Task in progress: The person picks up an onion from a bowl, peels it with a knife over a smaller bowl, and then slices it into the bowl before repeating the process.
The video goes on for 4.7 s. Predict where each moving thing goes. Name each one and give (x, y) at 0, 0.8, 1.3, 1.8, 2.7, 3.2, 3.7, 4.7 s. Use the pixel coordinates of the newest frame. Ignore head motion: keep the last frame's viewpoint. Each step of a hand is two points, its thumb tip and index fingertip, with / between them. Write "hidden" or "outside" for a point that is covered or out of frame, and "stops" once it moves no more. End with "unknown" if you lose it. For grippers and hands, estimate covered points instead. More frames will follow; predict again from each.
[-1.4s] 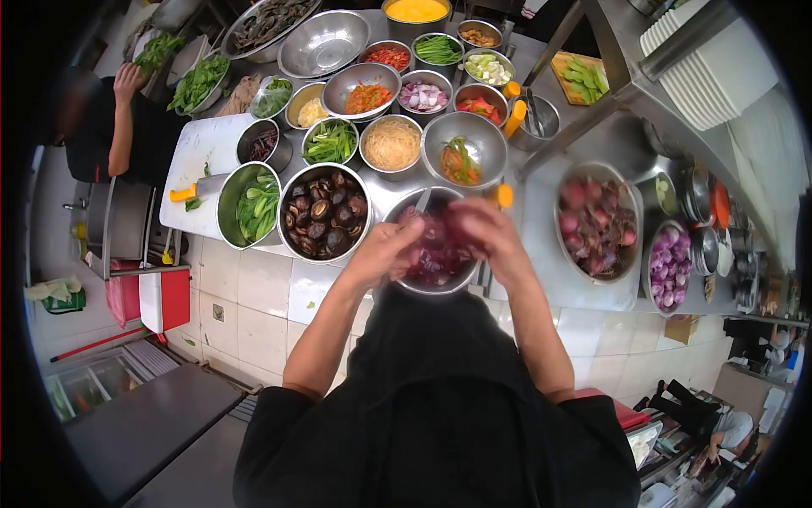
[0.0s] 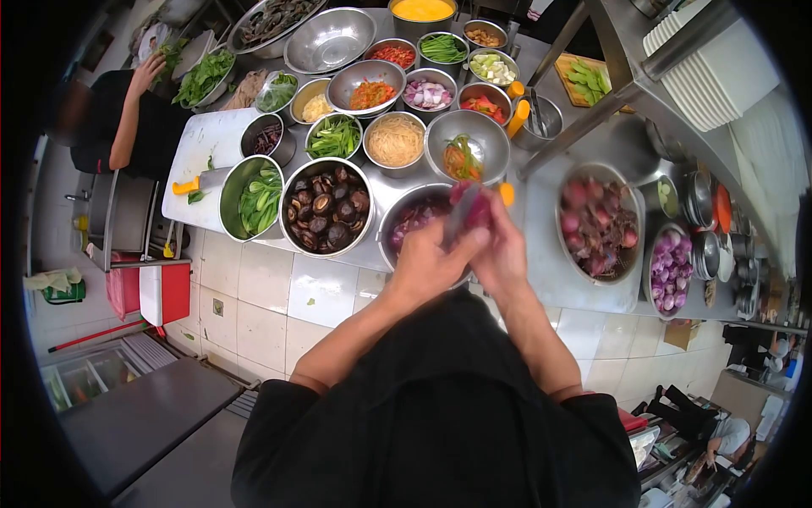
red onion: (472, 207) (470, 217) (486, 202) (460, 212) (476, 210) (469, 215) (462, 221) (484, 208)
small kitchen knife: (458, 218) (448, 214) (426, 239) (441, 207) (441, 227) (435, 226) (438, 229) (421, 221)
left hand: (479, 235)/(471, 226) (456, 220)/(464, 243) (444, 240)/(438, 245) (442, 207)/(446, 233) (436, 246)/(418, 245) (457, 246)/(442, 232) (466, 239)/(452, 235) (426, 243)/(408, 228)
right hand: (500, 198)/(470, 183) (488, 205)/(466, 195) (508, 190)/(489, 190) (483, 195)/(462, 199) (495, 193)/(480, 194) (490, 199)/(465, 202) (483, 204)/(477, 209) (502, 190)/(481, 198)

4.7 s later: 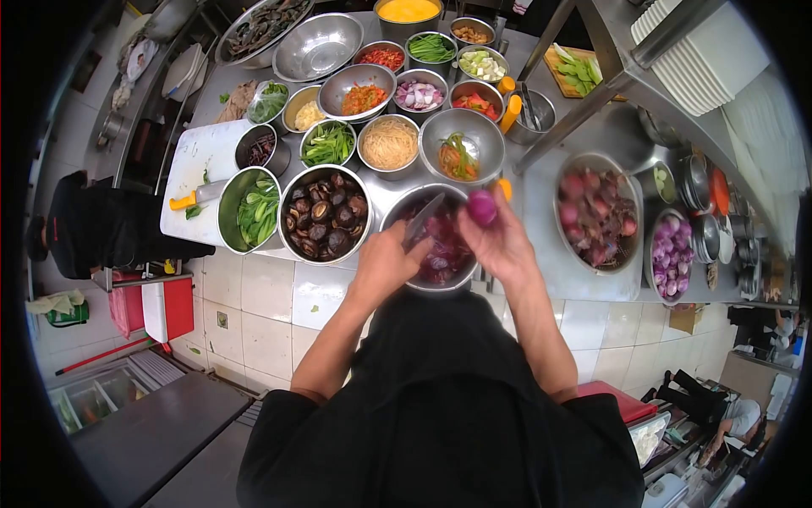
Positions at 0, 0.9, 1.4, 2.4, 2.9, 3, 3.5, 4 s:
red onion: (482, 206) (532, 216) (546, 223) (478, 230) (484, 237) (494, 238) (589, 249) hidden
small kitchen knife: (420, 222) (486, 211) (516, 218) (452, 220) (454, 206) (459, 201) (470, 198) (444, 219)
left hand: (427, 244)/(407, 230) (509, 230)/(495, 227) (536, 247)/(502, 245) (468, 229)/(463, 241) (473, 215)/(462, 221) (484, 214)/(473, 218) (483, 215)/(468, 219) (458, 241)/(445, 231)
right hand: (499, 187)/(478, 195) (559, 195)/(531, 202) (565, 209)/(544, 212) (495, 207)/(475, 214) (496, 208)/(473, 219) (508, 206)/(484, 223) (607, 229)/(587, 239) (682, 255)/(685, 260)

